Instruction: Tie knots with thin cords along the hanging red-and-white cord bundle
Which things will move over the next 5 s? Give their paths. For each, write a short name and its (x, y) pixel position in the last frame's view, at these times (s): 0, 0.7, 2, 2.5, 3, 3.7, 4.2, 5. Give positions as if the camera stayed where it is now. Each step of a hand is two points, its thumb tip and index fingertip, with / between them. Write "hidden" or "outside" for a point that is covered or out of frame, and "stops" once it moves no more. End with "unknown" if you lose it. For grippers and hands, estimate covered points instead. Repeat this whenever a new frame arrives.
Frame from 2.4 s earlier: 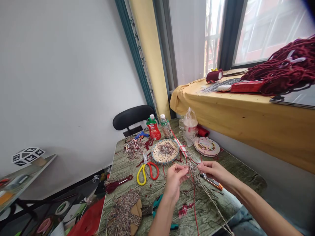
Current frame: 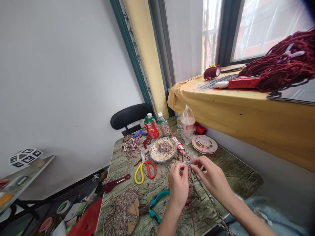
red-and-white cord bundle: (190, 165) (189, 165) (189, 166) (188, 168) (184, 166) (188, 166) (192, 166) (183, 168)
left hand: (185, 167)/(188, 169) (184, 166)/(188, 170) (182, 167)/(185, 170) (183, 167)/(183, 169) (180, 167)/(179, 165) (178, 167)/(181, 168) (157, 172)/(157, 176) (173, 164)/(177, 165)
right hand: (193, 166)/(192, 166) (195, 166)/(195, 166) (202, 164)/(203, 174) (205, 179)/(200, 181) (185, 166)/(184, 173) (189, 165)/(190, 171) (193, 165)/(199, 173) (209, 170)/(210, 177)

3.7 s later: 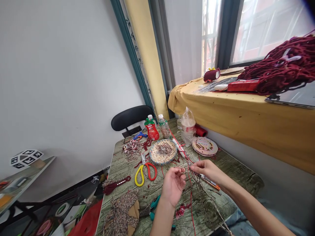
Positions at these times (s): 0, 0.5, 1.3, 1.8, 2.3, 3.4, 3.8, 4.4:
left hand: (178, 169)/(181, 170) (158, 173)/(158, 178) (174, 166)/(177, 167) (162, 167)/(159, 173) (193, 167)/(192, 164) (192, 164)/(191, 165) stops
right hand: (189, 167)/(191, 173) (193, 167)/(200, 175) (209, 172)/(210, 179) (216, 156)/(215, 161) (193, 171)/(196, 174) (199, 164)/(197, 170) (200, 165)/(198, 170) (201, 165)/(202, 172)

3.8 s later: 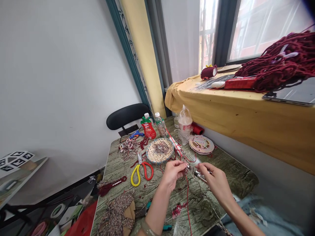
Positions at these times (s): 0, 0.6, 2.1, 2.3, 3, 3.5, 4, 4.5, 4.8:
right hand: (197, 164)/(194, 169) (198, 164)/(199, 172) (253, 177)/(261, 167) (215, 172)/(211, 164) (204, 173)/(207, 183) (194, 168)/(194, 171) (192, 163)/(191, 163) (191, 164)/(190, 167) (194, 161)/(192, 162)

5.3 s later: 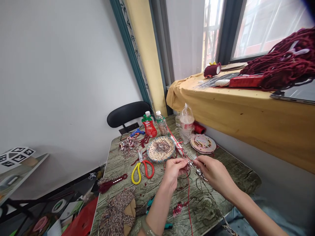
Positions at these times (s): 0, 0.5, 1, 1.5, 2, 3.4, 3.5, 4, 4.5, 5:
right hand: (195, 161)/(198, 168) (193, 166)/(189, 163) (193, 167)/(190, 160) (192, 166)/(193, 163) (191, 166)/(192, 165) (193, 164)/(194, 168) (193, 164)/(192, 167) (192, 163)/(193, 148) (196, 161)/(199, 150) (194, 161)/(196, 152)

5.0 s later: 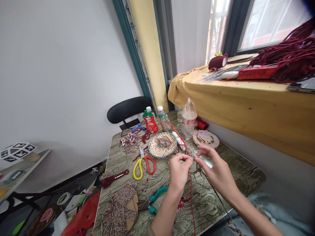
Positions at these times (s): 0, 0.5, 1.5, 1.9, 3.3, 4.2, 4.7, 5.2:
left hand: (192, 158)/(193, 160) (191, 159)/(193, 161) (191, 159)/(193, 161) (190, 162)/(189, 163) (190, 166)/(189, 167) (155, 158)/(155, 161) (194, 161)/(191, 159) (195, 163)/(192, 159)
right hand: (199, 158)/(201, 149) (205, 152)/(204, 146) (230, 145)/(220, 141) (266, 172)/(235, 173) (191, 164)/(194, 170) (197, 164)/(200, 169) (197, 164)/(199, 170) (197, 160)/(197, 163)

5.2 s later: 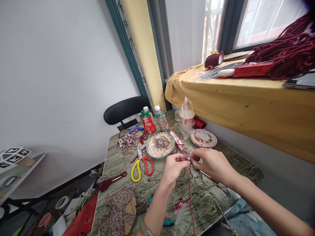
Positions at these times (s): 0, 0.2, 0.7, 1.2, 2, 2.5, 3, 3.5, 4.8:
red-and-white cord bundle: (190, 160) (190, 160) (190, 160) (189, 160) (189, 162) (189, 162) (189, 163) (191, 164) (194, 174)
left hand: (192, 163)/(190, 159) (192, 162)/(190, 158) (191, 159)/(189, 158) (189, 160)/(188, 160) (189, 161)/(187, 161) (190, 161)/(188, 161) (189, 161)/(187, 161) (193, 167)/(189, 160) (205, 197)/(201, 192)
right hand: (195, 159)/(195, 163) (195, 156)/(195, 160) (193, 157)/(196, 162) (194, 152)/(195, 158) (195, 157)/(196, 159) (198, 156)/(195, 157) unknown

